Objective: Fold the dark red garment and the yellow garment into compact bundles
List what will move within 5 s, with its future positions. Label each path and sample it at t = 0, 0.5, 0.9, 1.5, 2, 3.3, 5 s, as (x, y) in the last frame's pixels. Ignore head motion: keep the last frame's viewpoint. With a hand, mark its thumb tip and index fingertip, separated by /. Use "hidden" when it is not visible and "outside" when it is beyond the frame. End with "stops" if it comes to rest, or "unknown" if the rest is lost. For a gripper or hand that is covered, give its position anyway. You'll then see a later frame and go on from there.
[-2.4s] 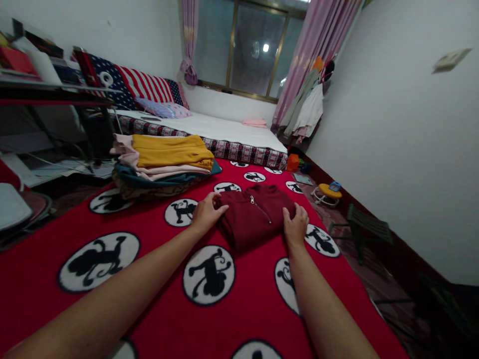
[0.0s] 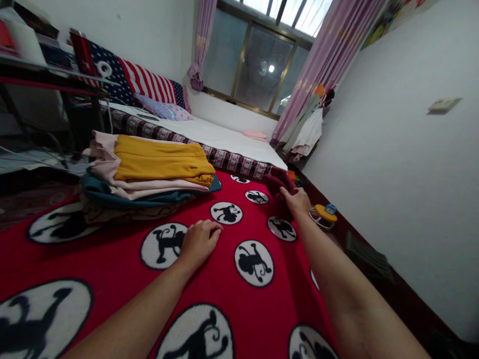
dark red zip garment: (280, 187) (278, 205) stops
yellow garment: (162, 161) (162, 161) (162, 161) (162, 161) (162, 161) hidden (254, 277)
right hand: (283, 190)/(292, 191) (306, 209)/(322, 207) (261, 214)/(260, 198) (255, 205)/(257, 196) (272, 213)/(287, 210) (263, 258)/(270, 246) unknown

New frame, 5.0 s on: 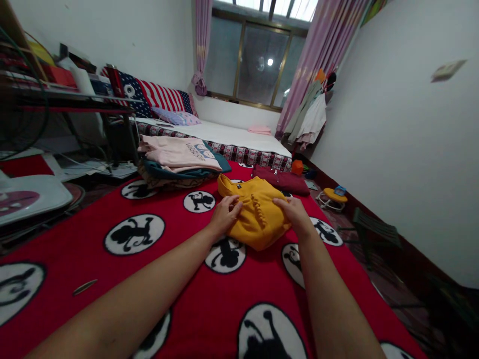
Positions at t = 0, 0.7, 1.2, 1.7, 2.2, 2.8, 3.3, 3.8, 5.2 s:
yellow garment: (256, 210) (250, 206) (237, 211) (238, 227) (253, 213) (254, 216) (249, 222) (246, 230) (244, 219)
left hand: (242, 203)/(241, 198) (203, 178)/(203, 174) (219, 200)/(217, 191) (221, 194)/(225, 191) (209, 185)/(213, 182) (241, 225)/(241, 225) (218, 208)/(205, 201) (235, 216)/(239, 199) (236, 189)/(245, 181)

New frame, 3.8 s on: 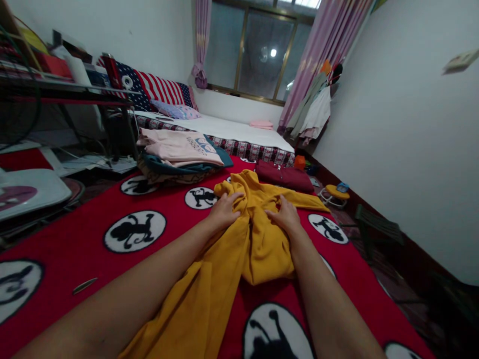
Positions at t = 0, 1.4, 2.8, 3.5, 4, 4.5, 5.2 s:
yellow garment: (249, 227) (248, 217) (251, 209) (249, 220) stops
left hand: (238, 213)/(243, 195) (240, 186)/(249, 177) unknown

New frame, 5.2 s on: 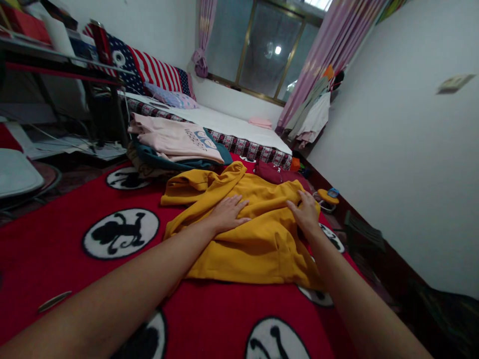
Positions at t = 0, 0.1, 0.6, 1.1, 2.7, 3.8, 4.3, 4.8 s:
yellow garment: (243, 222) (243, 223) (243, 224) (240, 224) (251, 230) (249, 231) (249, 233) (244, 242)
right hand: (287, 202)/(293, 191) (267, 212)/(269, 202) (262, 217)/(262, 208) (263, 216)/(263, 208) (309, 262)/(300, 258) (257, 225)/(254, 227) stops

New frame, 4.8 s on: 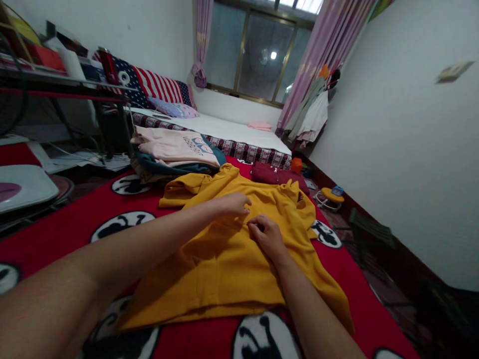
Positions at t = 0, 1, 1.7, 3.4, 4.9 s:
yellow garment: (239, 239) (250, 238) (242, 240) (239, 237) (237, 240)
left hand: (248, 211)/(250, 209) (261, 224)/(264, 214) (259, 219)/(263, 223) (190, 163)/(200, 158) (204, 189)/(207, 192)
right hand: (251, 224)/(247, 226) (289, 190)/(286, 185) (256, 199)/(256, 196) stops

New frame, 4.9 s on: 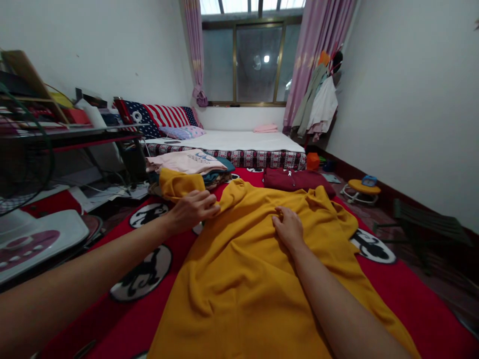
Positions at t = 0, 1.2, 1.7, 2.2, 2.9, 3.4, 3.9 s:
yellow garment: (258, 264) hidden (264, 257) (262, 259) (259, 263) (265, 258) (264, 253)
right hand: (276, 216)/(274, 209) (256, 208)/(256, 200) (308, 206)/(322, 199) (311, 196)/(312, 189) (268, 223)/(270, 210) (343, 301)/(326, 275) (400, 340)/(361, 312)

